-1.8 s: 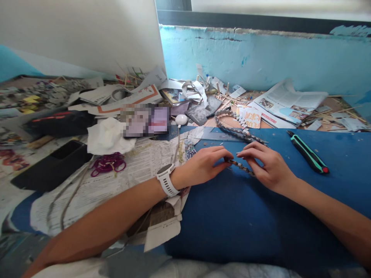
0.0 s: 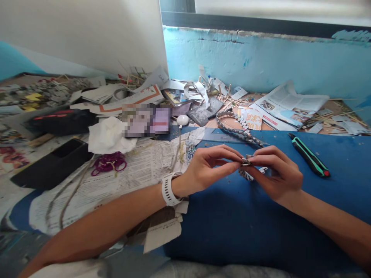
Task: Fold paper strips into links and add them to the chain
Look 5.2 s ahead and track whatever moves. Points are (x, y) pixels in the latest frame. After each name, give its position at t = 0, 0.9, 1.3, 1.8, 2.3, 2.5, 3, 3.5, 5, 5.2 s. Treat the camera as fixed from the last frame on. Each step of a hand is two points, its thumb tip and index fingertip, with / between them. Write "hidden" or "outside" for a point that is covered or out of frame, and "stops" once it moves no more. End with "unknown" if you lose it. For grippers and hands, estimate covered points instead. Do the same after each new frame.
folded paper link chain: (248, 171) (247, 172) (247, 173) (245, 173) (249, 177) (249, 178) (247, 179) (250, 179) stops
left hand: (239, 167)/(244, 163) (243, 166)/(241, 167) (243, 168)/(240, 168) (242, 164)/(237, 167) (237, 167)/(244, 158) (237, 168)/(244, 160) (236, 170)/(242, 164) (239, 171)/(243, 163) stops
right hand: (246, 167)/(248, 162) (246, 168)/(246, 164) (246, 168)/(246, 165) (245, 168)/(243, 162) (243, 166)/(240, 160) (242, 167)/(239, 161) stops

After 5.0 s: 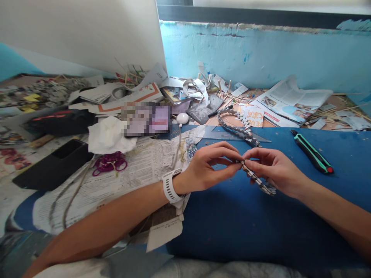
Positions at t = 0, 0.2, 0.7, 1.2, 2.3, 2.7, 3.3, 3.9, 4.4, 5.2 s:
folded paper link chain: (254, 178) (255, 177) (252, 177) (248, 174) (247, 172) (247, 172) (242, 176) (242, 176) (241, 175) (243, 172)
left hand: (241, 170)/(246, 161) (240, 169)/(247, 160) (240, 169)/(246, 162) (240, 161)/(241, 154) (244, 162)/(247, 154) (245, 163)/(249, 154) (245, 161)/(240, 162) (245, 160)/(240, 162) (246, 160)/(241, 163) (239, 158)/(239, 156)
right hand: (246, 164)/(242, 162) (246, 164)/(243, 161) (245, 164)/(242, 161) (250, 159)/(251, 154) (252, 158)/(253, 154) (252, 157)/(254, 153) (248, 165)/(245, 162) (248, 168)/(243, 165) (247, 165)/(244, 161) (249, 163)/(249, 159)

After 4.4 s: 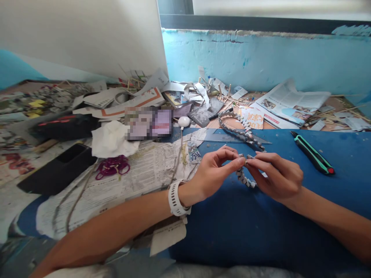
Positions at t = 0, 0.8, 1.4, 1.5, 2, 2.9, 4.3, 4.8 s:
folded paper link chain: (243, 177) (245, 174) (241, 177) (242, 177) (249, 177) (256, 173) (257, 175) (257, 176)
left hand: (247, 162)/(243, 165) (241, 159)/(241, 158) (242, 161)/(239, 162) (243, 161)/(240, 164) (246, 167)/(248, 153) (246, 165)/(244, 153) (250, 171)/(244, 159) (249, 172)/(247, 158)
right hand: (249, 167)/(246, 163) (250, 164)/(251, 161) (248, 170)/(246, 167) (249, 169)/(247, 166) (250, 158)/(250, 154) (251, 157)/(252, 149) (253, 159)/(255, 156) (252, 161)/(256, 159)

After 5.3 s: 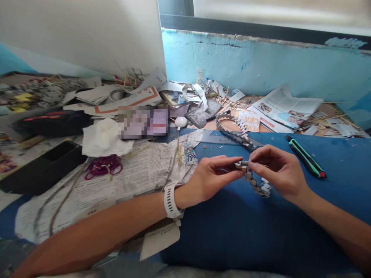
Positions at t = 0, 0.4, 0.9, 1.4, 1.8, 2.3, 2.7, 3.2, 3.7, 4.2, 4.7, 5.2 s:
left hand: (245, 176)/(245, 160) (245, 176)/(246, 160) (245, 178)/(249, 162) (245, 178)/(250, 159) (242, 177)/(248, 158) (242, 179)/(252, 161) (243, 178)/(250, 159) (243, 178)/(247, 163) (244, 175)/(238, 164) (241, 169)/(237, 165) stops
right hand: (249, 164)/(253, 162) (247, 167)/(249, 163) (249, 169)/(247, 167) (250, 168)/(248, 165) (248, 168)/(248, 164) (248, 171)/(251, 168) (248, 168)/(251, 161) (248, 167)/(251, 159) (249, 165)/(250, 162) (249, 174)/(244, 166) (247, 168)/(242, 164) (247, 169)/(243, 165)

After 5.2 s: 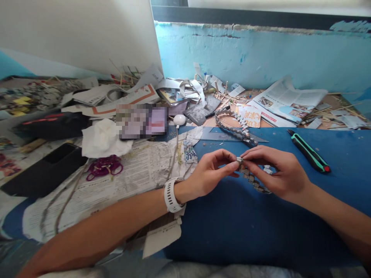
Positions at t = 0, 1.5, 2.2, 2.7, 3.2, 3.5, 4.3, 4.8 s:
folded paper link chain: (252, 178) (252, 176) (247, 176) (248, 184) (245, 181) (243, 178) (242, 177) (244, 173)
left hand: (242, 165)/(237, 164) (241, 169)/(237, 155) (238, 170)/(241, 158) (240, 176)/(253, 166) (240, 175)/(248, 160) (239, 169)/(244, 156) (239, 165)/(235, 155) (198, 119)/(191, 108)
right hand: (248, 166)/(243, 162) (248, 164)/(249, 155) (250, 166)/(246, 163) (256, 174)/(251, 175) (251, 168)/(247, 167) (254, 173)/(243, 155) (251, 163)/(239, 156) (249, 158)/(239, 152)

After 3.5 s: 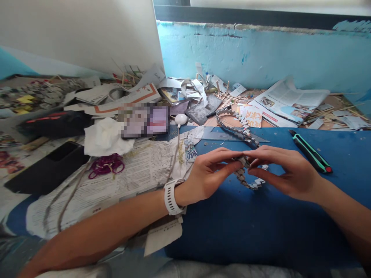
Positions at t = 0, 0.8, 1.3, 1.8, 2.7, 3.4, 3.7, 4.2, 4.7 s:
folded paper link chain: (245, 178) (243, 176) (245, 173) (242, 174) (241, 173) (240, 181) (238, 183) (238, 182) (242, 180)
left hand: (241, 169)/(245, 155) (241, 164)/(236, 155) (200, 118)/(192, 108) (155, 117)/(135, 113) (157, 118)/(130, 110) (237, 172)/(237, 159) (235, 176)/(236, 162) (237, 172)/(237, 166) (237, 171)/(236, 165)
right hand: (255, 173)/(244, 155) (252, 163)/(241, 155) (250, 158)/(241, 151) (248, 159)/(238, 153) (248, 159)/(240, 152) (249, 170)/(239, 164) (250, 175)/(238, 170) (250, 171)/(239, 167) (240, 178)/(239, 166)

